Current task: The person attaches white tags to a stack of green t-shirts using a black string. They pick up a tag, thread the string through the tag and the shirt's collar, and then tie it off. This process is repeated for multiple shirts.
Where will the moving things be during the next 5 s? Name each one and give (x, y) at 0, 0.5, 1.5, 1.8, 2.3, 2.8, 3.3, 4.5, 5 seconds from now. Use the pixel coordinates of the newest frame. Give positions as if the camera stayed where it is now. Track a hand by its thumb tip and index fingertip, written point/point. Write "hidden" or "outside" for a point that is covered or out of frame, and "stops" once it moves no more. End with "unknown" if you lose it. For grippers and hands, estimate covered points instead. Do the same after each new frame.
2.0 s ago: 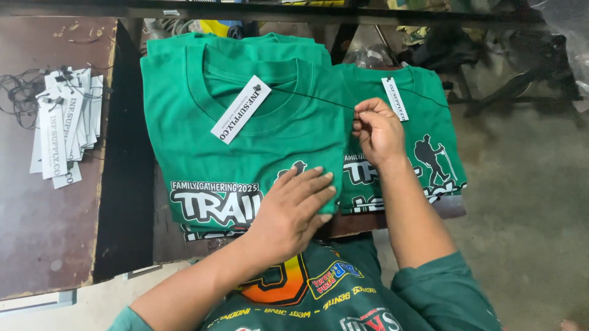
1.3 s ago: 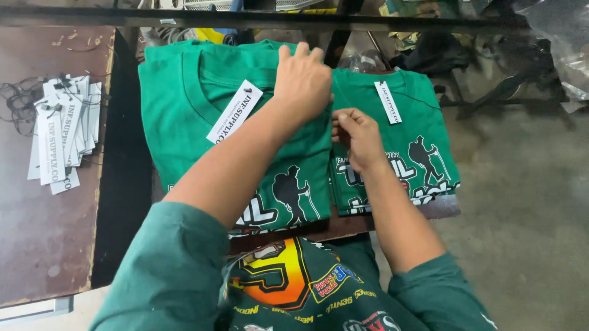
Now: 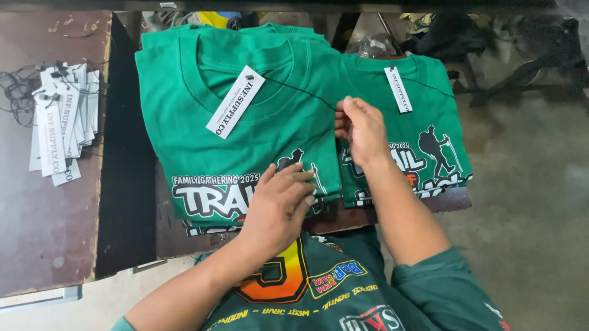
green printed t-shirt: (243, 131) (245, 131) (246, 123) (273, 110) (405, 119) (400, 123) (397, 127) (395, 115) (395, 115)
white tag with black string: (236, 102) (236, 102) (238, 101) (273, 80) (400, 99) (397, 105) stops
white tag with black string: hidden hidden hidden hidden hidden hidden hidden (65, 121) (40, 118)
left hand: (313, 197)/(313, 191) (314, 209)/(314, 198) (218, 208)/(233, 189) (254, 175)/(266, 163) (407, 170)/(412, 155) (390, 189)/(398, 173) (337, 163)/(339, 136) (45, 124)/(30, 119) (43, 116)/(39, 97)
right hand: (347, 98)/(338, 108) (349, 99)/(342, 112) (340, 105)/(342, 104) (378, 49)/(381, 52) (468, 82)/(471, 80) (464, 100)/(469, 98) (384, 99)/(397, 74) (67, 95)/(52, 83) (30, 101)/(38, 101)

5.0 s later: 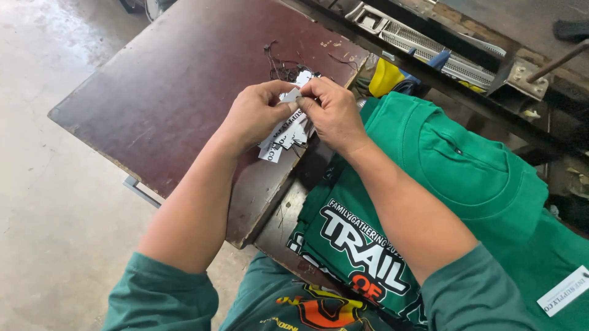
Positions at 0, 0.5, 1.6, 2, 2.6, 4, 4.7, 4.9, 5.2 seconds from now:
white tag with black string: (289, 109) (284, 115) (350, 123) (412, 157) (478, 263) (489, 265) stops
left hand: (293, 109)/(296, 93) (290, 104)/(280, 108) (303, 123)/(303, 130) (319, 117)/(315, 127) (459, 177)/(452, 175) (463, 163)/(448, 171) (457, 144)/(458, 129) (475, 134)/(477, 121) (478, 135)/(479, 127)
right hand: (295, 96)/(299, 99) (303, 98)/(307, 105) (372, 106)/(376, 116) (432, 128)/(426, 136) (497, 235)/(507, 226) (468, 171)/(471, 173) (524, 149)/(516, 150) (524, 152)/(516, 155) (503, 152)/(498, 152)

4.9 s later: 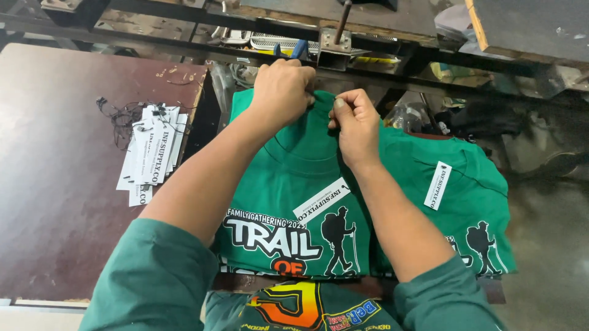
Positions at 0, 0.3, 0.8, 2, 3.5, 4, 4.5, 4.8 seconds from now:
left hand: (310, 100)/(306, 90) (312, 100)/(310, 93) (307, 91)/(308, 80) (289, 105)/(288, 104) (297, 121)/(298, 110) (295, 116)/(297, 114) (290, 115)/(289, 116) (291, 116)/(290, 117)
right hand: (339, 100)/(336, 105) (329, 106)/(326, 108) (326, 105)/(322, 107) (311, 115)/(309, 107) (298, 116)/(301, 121) (315, 103)/(314, 106) (308, 108)/(310, 103) (307, 93)/(311, 94)

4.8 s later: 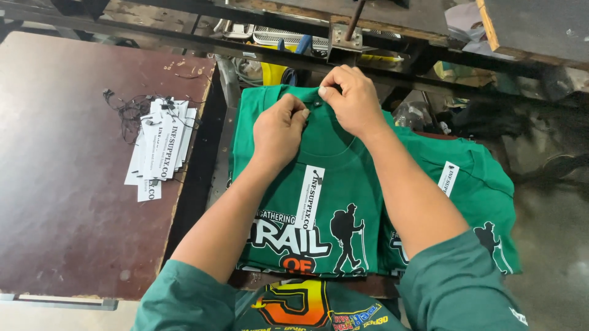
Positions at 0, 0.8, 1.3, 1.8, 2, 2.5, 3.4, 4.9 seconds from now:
left hand: (304, 113)/(303, 113) (305, 112)/(303, 112) (302, 107)/(301, 110) (301, 106)/(299, 109) (305, 105)/(302, 104) (306, 105)/(302, 104) (310, 104)/(308, 105) (313, 105)/(313, 102)
right hand: (320, 90)/(325, 91) (316, 110)/(318, 109) (324, 112)/(327, 112) (326, 115)/(324, 113) (323, 114)/(326, 113) (327, 105)/(331, 106) stops

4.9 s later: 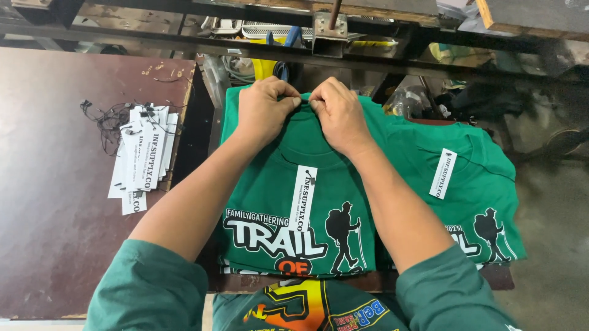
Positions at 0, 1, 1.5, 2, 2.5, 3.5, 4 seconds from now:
right hand: (310, 102)/(314, 102) (311, 102)/(314, 103) (310, 102)/(313, 104) (309, 102)/(313, 104) (310, 101)/(314, 103) (322, 109)/(317, 103) (315, 107)/(315, 108)

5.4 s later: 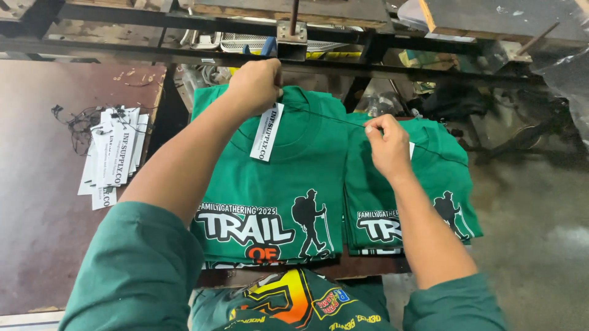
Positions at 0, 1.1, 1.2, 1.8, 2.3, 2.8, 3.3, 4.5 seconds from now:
green printed t-shirt: (269, 173) (269, 173) (267, 170) (267, 169) (264, 167) (278, 172) (409, 169) (425, 181)
white tag with black string: (267, 131) (265, 122) (264, 123) (267, 124) (267, 125) (273, 124) (399, 137) (423, 138)
left hand: (276, 91)/(277, 86) (339, 237)/(338, 223) (330, 223)/(332, 212) (315, 246)/(330, 228) (309, 246)/(315, 224) (340, 245)/(351, 218) (473, 233)/(476, 208) (265, 134)/(251, 109)
right hand: (371, 128)/(369, 130) (358, 147)/(354, 144) (357, 148)/(352, 143) (345, 142)/(353, 138) (344, 136)/(340, 138) (356, 124)/(359, 117) (470, 131)/(470, 123) (434, 136)/(436, 127)

